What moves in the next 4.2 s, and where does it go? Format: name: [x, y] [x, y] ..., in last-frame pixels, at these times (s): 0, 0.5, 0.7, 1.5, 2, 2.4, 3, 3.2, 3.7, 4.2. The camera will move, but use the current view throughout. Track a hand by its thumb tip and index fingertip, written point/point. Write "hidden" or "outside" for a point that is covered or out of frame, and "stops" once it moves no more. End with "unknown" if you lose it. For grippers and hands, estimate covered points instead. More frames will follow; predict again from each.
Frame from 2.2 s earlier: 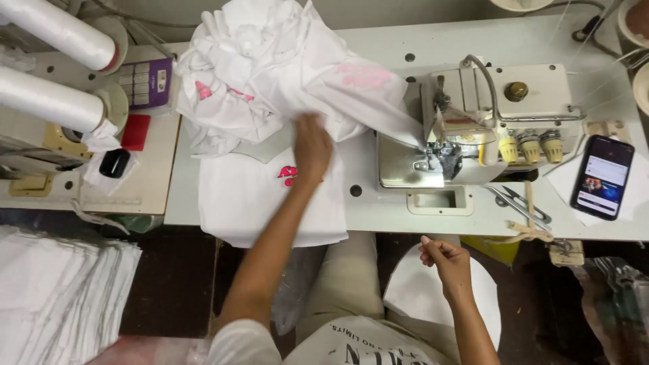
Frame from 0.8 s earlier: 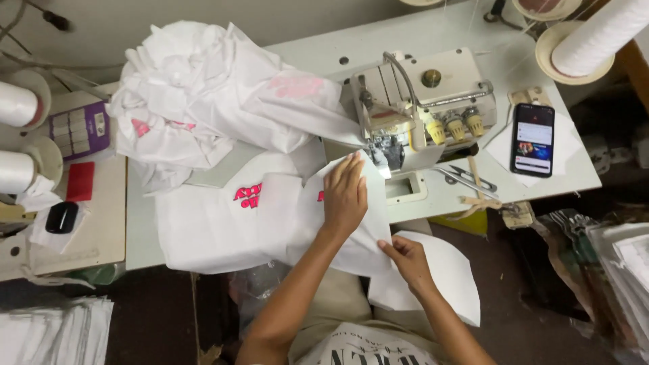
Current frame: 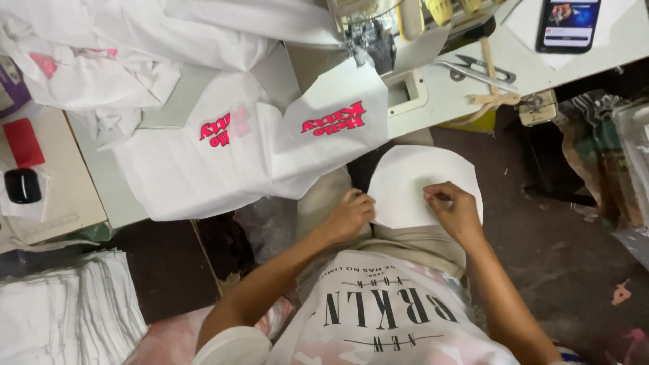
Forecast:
white Hello Kitty fabric panel: [324, 132] [324, 132] [324, 132] [324, 132] [324, 132] [327, 151] [265, 236] [289, 211] [287, 214] [332, 196]
plain white fabric piece: [421, 185] [428, 191] [429, 191] [337, 227] [329, 173] [336, 154] [250, 310] [278, 268] [269, 270] [304, 248]
left hand: [373, 219]/[371, 220] [372, 212]/[382, 205] [373, 213]/[384, 206] [279, 151]/[285, 148] [355, 81]/[340, 71] [349, 99]/[347, 103] [157, 220]/[160, 221] [185, 187]/[182, 188] [180, 222]/[179, 219] [224, 196]/[218, 189]
right hand: [427, 200]/[426, 194] [405, 228]/[400, 219] [403, 231]/[400, 219] [387, 234]/[384, 221] [376, 154]/[377, 145] [361, 157]/[369, 151] [381, 284]/[380, 267] [389, 254]/[394, 241] [411, 236]/[415, 234] [445, 212]/[440, 211]

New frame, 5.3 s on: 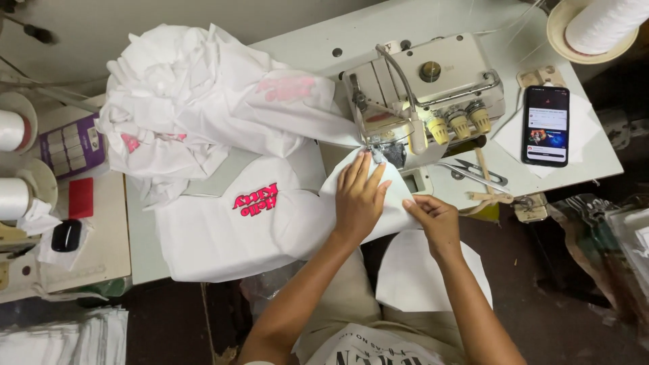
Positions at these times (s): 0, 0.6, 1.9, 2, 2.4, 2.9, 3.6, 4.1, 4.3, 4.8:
white Hello Kitty fabric panel: [350, 203] [345, 195] [299, 146] [299, 147] [283, 94] [288, 110] stops
plain white fabric piece: [370, 198] [355, 194] [315, 143] [315, 144] [295, 95] [306, 109] stops
white Hello Kitty fabric panel: [233, 223] [233, 223] [233, 223] [233, 223] [233, 223] [229, 234] [217, 253] [323, 226] [326, 224] [330, 216]
left hand: [390, 181]/[384, 164] [334, 219]/[315, 206] [314, 177]/[316, 182] [311, 196]/[346, 213] [265, 102]/[259, 83] [288, 182]/[284, 185] [238, 213]/[241, 214] [366, 177]/[356, 148] [377, 180]/[356, 145] [385, 303]/[387, 298]
right hand: [403, 201]/[405, 198] [381, 192]/[383, 192] [415, 204]/[418, 216] [422, 216]/[426, 229] [401, 231]/[408, 252] [337, 237]/[343, 247] [283, 270]/[282, 262] [384, 241]/[384, 242] [389, 232]/[389, 236] [440, 266]/[439, 261]

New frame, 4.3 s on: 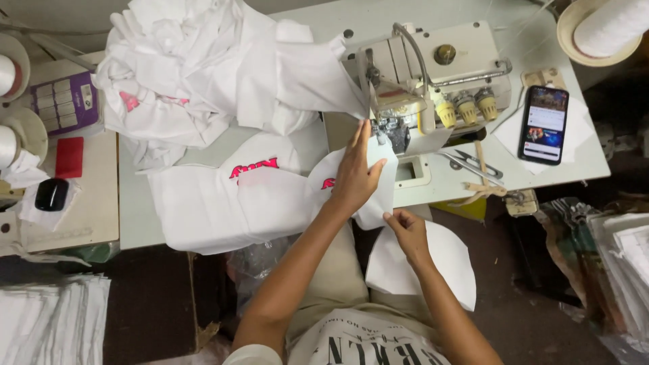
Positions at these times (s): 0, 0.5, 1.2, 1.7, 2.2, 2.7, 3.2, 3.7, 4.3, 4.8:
white Hello Kitty fabric panel: [324, 203] [328, 196] [328, 196] [328, 196] [328, 196] [327, 195] [323, 229] [346, 242] [340, 214] [342, 189]
plain white fabric piece: [424, 264] [419, 253] [429, 261] [437, 247] [342, 236] [362, 193] [345, 243] [349, 246] [351, 221] [364, 182]
left hand: [383, 159]/[367, 120] [375, 284]/[378, 280] [376, 277]/[378, 271] [418, 233]/[416, 229] [360, 152]/[354, 144] [384, 154]/[370, 151] [319, 217]/[318, 219] [282, 221]/[281, 216] [360, 130]/[357, 131] [390, 163]/[388, 145]
right hand: [386, 215]/[386, 219] [432, 251]/[432, 247] [404, 300]/[401, 289] [468, 270]/[469, 263] [378, 263]/[379, 250] [389, 201]/[391, 199] [393, 266]/[395, 258] [425, 264]/[426, 263] [396, 219]/[404, 200] [403, 180]/[405, 178]

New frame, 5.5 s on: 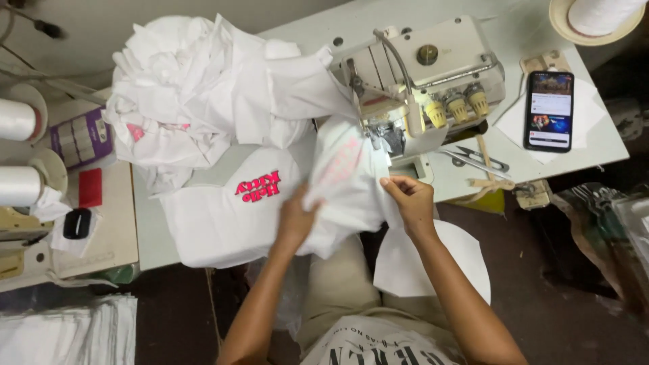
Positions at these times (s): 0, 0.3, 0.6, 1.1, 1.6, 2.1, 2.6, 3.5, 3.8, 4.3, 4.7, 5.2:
white Hello Kitty fabric panel: [340, 188] [300, 189] [304, 159] [294, 138] [277, 98] [286, 96] stops
plain white fabric piece: [350, 188] [324, 189] [324, 160] [329, 134] [293, 97] [304, 101] stops
white Hello Kitty fabric panel: [228, 213] [228, 213] [228, 213] [228, 213] [228, 213] [228, 213] [219, 228] [159, 281] [307, 235] [326, 209] [357, 210] [357, 210]
left hand: [325, 198]/[309, 181] [369, 184]/[355, 155] [361, 141]/[347, 116] [323, 104]/[307, 85] [215, 86]/[201, 78] [290, 175]/[278, 166] [294, 175]/[291, 178] [260, 190]/[261, 193] [352, 176]/[355, 162] [379, 207]/[378, 194] [383, 291]/[386, 289] [398, 264]/[400, 262]
right hand: [380, 180]/[383, 179] [388, 208]/[389, 209] [386, 187]/[385, 191] [387, 171]/[387, 185] [419, 221]/[422, 239] [379, 228]/[385, 248] [297, 224]/[297, 215] [300, 253]/[302, 250] [380, 248]/[407, 259] [420, 231]/[420, 227] [454, 268]/[451, 259] [417, 297]/[419, 284]

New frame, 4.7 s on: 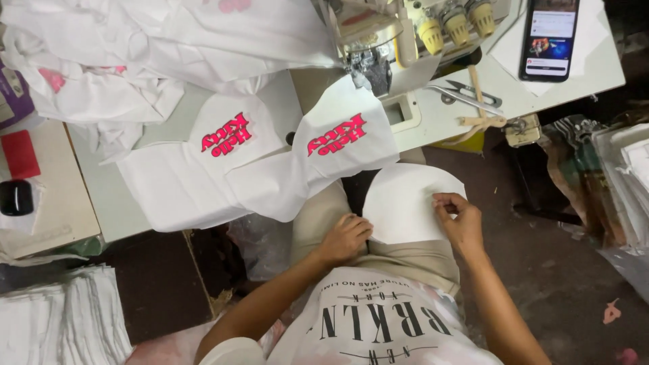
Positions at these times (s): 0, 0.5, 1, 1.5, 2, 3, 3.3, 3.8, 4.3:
white Hello Kitty fabric panel: [319, 152] [319, 152] [319, 152] [319, 152] [338, 190] [192, 310] [301, 182] [293, 160] [310, 138]
plain white fabric piece: [411, 203] [422, 204] [353, 219] [343, 197] [344, 174] [301, 214] [328, 178] [324, 150] [331, 133]
left hand: [368, 237]/[370, 234] [382, 209]/[384, 206] [300, 175]/[301, 179] [356, 91]/[340, 90] [345, 111]/[343, 113] [168, 205]/[174, 212] [314, 67]/[330, 62] [362, 111]/[358, 89] [311, 64]/[300, 42]
right hand: [439, 208]/[436, 199] [403, 240]/[405, 227] [404, 237]/[399, 225] [394, 163]/[396, 158] [384, 176]/[386, 170] [393, 258]/[400, 244] [391, 176]/[395, 162] [382, 130]/[382, 131] [360, 123]/[360, 126]

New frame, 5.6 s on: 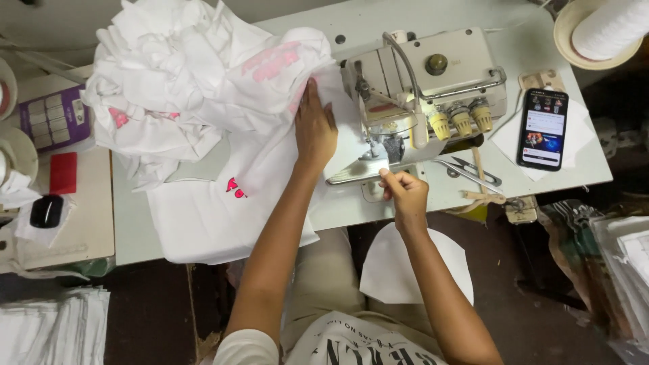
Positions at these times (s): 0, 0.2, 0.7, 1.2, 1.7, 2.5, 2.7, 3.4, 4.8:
white Hello Kitty fabric panel: [294, 152] [282, 156] [263, 93] [272, 95] stops
plain white fabric piece: [330, 147] [323, 148] [296, 98] stops
white Hello Kitty fabric panel: [208, 218] [208, 218] [208, 218] [227, 214] [229, 214] [241, 229] [300, 222] [309, 202] [309, 202]
plain white fabric piece: [411, 266] [411, 266] [411, 266] [411, 266] [411, 266] [411, 266] [411, 266] [412, 267] [336, 261]
left hand: [327, 105]/[310, 81] [317, 132]/[294, 112] [242, 75]/[196, 66] [290, 167]/[276, 165] [276, 171]/[277, 171] [295, 181]/[293, 180] [349, 180]/[352, 173] [376, 285]/[369, 289] [344, 164]/[338, 160]
right hand: [381, 170]/[381, 186] [393, 185]/[391, 197] [416, 225]/[418, 248] [369, 247]/[374, 266] [341, 244]/[347, 252] [323, 228]/[323, 227] [371, 233]/[372, 231] [426, 253]/[424, 245] [385, 293]/[382, 286]

